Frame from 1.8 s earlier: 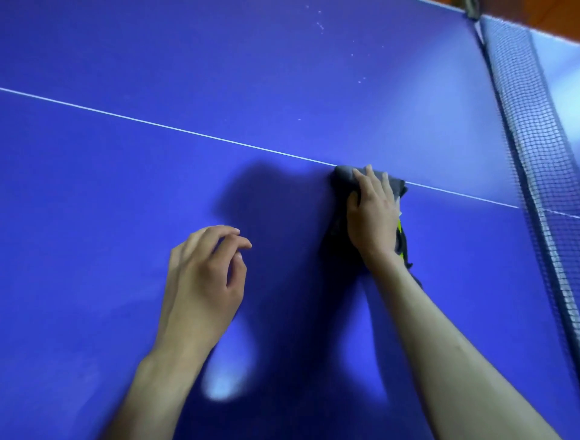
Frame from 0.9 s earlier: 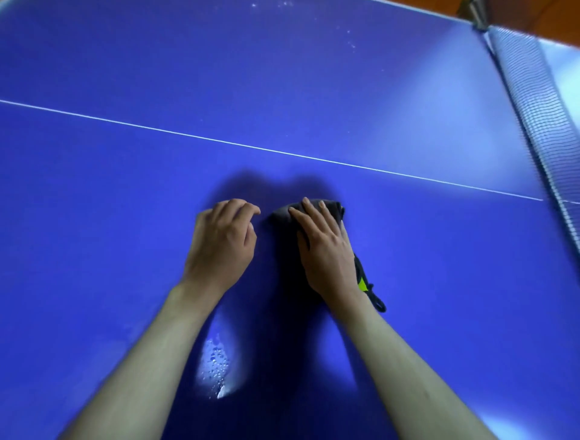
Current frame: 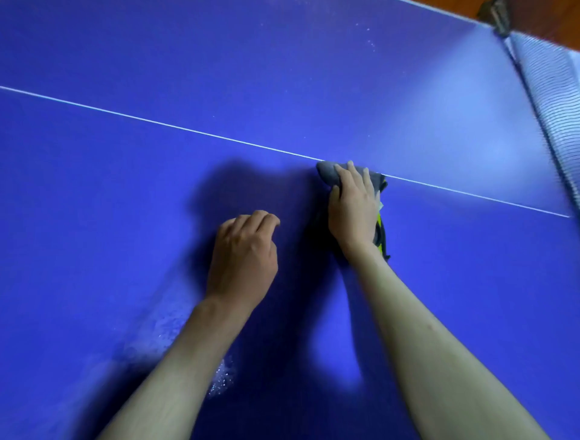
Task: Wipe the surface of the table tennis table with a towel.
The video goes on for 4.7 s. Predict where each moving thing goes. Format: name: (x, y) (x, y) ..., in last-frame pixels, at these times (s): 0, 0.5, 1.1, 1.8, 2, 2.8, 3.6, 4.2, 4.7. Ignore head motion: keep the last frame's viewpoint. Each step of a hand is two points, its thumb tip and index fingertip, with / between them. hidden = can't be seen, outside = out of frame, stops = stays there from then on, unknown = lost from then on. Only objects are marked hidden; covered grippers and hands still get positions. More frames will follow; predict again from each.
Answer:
gray and green towel: (351, 209) (315, 214) (248, 376) (272, 226) (279, 189) (156, 377) (217, 190) (152, 247) (41, 350)
left hand: (261, 239)/(272, 224) (233, 231)/(247, 222) (168, 239)/(196, 228) (165, 232)/(201, 210) (170, 237)/(194, 226) (72, 256)/(109, 237) (47, 231)/(78, 212) (51, 226)/(78, 193) outside
right hand: (341, 190)/(340, 170) (302, 191)/(299, 170) (231, 352)/(233, 311) (261, 199)/(261, 179) (268, 166)/(268, 148) (148, 348)/(146, 310) (207, 168)/(208, 147) (138, 223)/(140, 197) (30, 319)/(39, 282)

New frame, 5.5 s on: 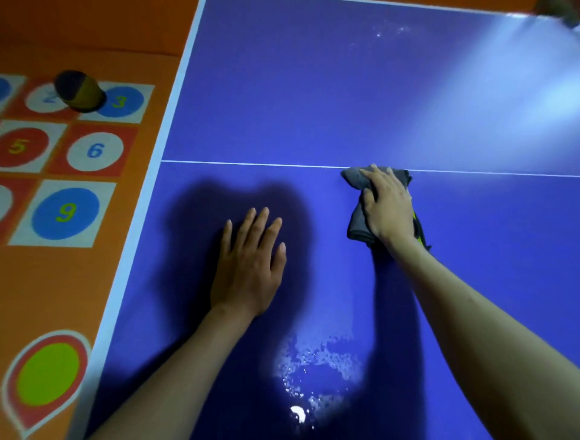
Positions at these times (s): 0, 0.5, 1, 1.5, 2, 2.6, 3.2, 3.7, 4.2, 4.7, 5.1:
gray and green towel: (383, 208) (339, 376) (331, 277) (329, 203) (280, 346) (275, 264) (259, 221) (210, 368) (201, 225) (185, 216) (174, 247)
left hand: (280, 245)/(274, 219) (237, 258)/(237, 238) (203, 262)/(202, 236) (202, 259)/(204, 232) (151, 267)/(161, 245) (136, 285)/(140, 265) (139, 284)/(144, 263) (137, 286)/(137, 269) (137, 288)/(142, 267) (133, 287)/(138, 265) (114, 289)/(123, 268)
right hand: (369, 192)/(362, 173) (318, 352)/(311, 321) (315, 257)/(309, 237) (316, 188)/(310, 169) (260, 331)/(249, 302) (260, 247)/(252, 226) (243, 206)/(238, 188) (194, 350)/(183, 315) (185, 210)/(179, 191) (166, 201)/(157, 182) (154, 231)/(147, 209)

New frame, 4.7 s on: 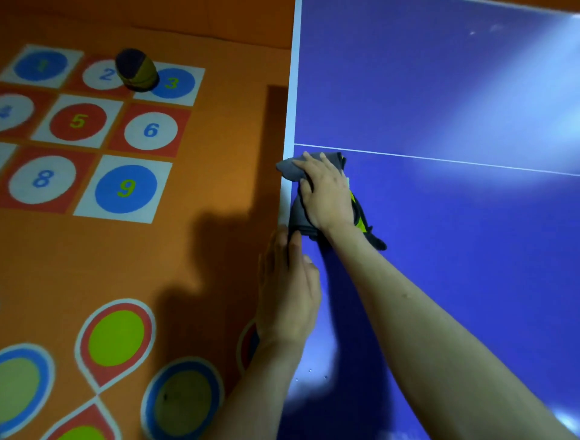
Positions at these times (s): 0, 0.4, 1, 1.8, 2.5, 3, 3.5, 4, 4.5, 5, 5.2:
gray and green towel: (322, 197) (324, 225) (316, 181) outside outside (371, 306) outside outside (435, 430) outside outside
left hand: (301, 258)/(295, 239) (296, 257)/(291, 240) (294, 253)/(286, 228) outside/(244, 406) outside/(265, 412) (297, 424)/(288, 379) outside/(282, 403) outside outside outside outside
right hand: (307, 182)/(297, 163) (309, 208)/(295, 188) (302, 167)/(292, 147) outside/(278, 429) outside (355, 288)/(346, 263) outside/(356, 405) outside (415, 406)/(405, 371) outside outside

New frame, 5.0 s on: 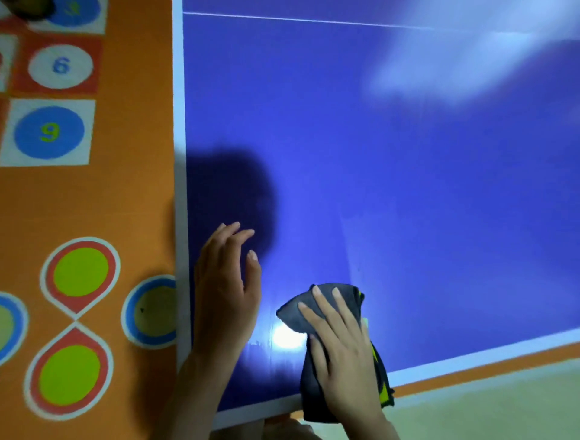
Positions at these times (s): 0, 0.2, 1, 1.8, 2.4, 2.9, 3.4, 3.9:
gray and green towel: (339, 352) (332, 251) (379, 328) (420, 329) (403, 208) (472, 342) (438, 206) (509, 323)
left hand: (248, 254)/(249, 233) (243, 258)/(243, 238) (281, 253)/(272, 222) (346, 248)/(336, 219) (391, 259)/(379, 243) (406, 309)/(402, 294) (417, 311)/(413, 295) (461, 291)/(459, 278)
right hand: (317, 338)/(300, 306) (316, 234)/(305, 211) (360, 309)/(345, 281) (393, 316)/(383, 285) (390, 191)/(379, 172) (447, 319)/(434, 293) (424, 191)/(417, 171) (486, 306)/(473, 279)

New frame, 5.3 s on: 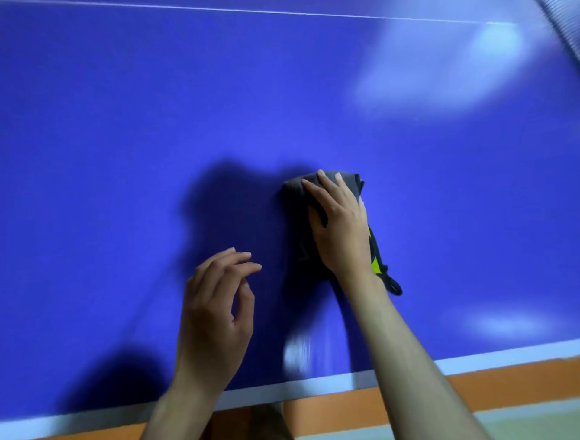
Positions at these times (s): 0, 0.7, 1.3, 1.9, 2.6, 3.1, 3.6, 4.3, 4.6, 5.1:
gray and green towel: (333, 227) (293, 345) outside outside (211, 272) (369, 275) (321, 226) (10, 231) outside (15, 167)
left hand: (239, 281)/(254, 269) (61, 312)/(85, 290) outside outside (57, 305)/(82, 283) (210, 264)/(226, 248) (156, 258)/(174, 241) outside outside outside
right hand: (317, 210)/(309, 185) (286, 317)/(279, 285) outside outside (192, 251)/(186, 223) (350, 252)/(347, 227) (306, 206)/(300, 183) outside outside (2, 150)/outside

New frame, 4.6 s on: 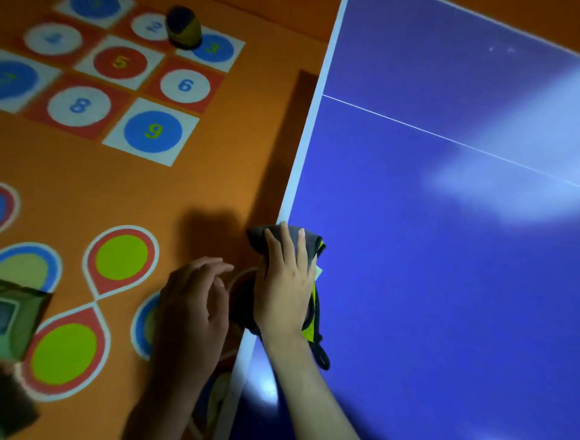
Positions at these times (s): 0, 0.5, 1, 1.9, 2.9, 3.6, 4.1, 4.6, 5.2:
gray and green towel: (281, 283) (354, 262) (515, 306) (569, 290) (304, 189) (446, 218) outside outside (488, 208)
left hand: (217, 280)/(229, 268) (302, 270)/(314, 261) (461, 295)/(464, 291) (491, 279)/(487, 276) (260, 220)/(271, 217) (395, 235)/(398, 234) (503, 261)/(496, 262) (510, 247)/(504, 248) (429, 221)/(434, 222)
right hand: (273, 268)/(271, 235) (347, 243)/(341, 219) (503, 282)/(499, 262) (563, 270)/(559, 252) (299, 178)/(294, 152) (438, 199)/(436, 183) (572, 257)/(572, 239) outside (483, 193)/(479, 177)

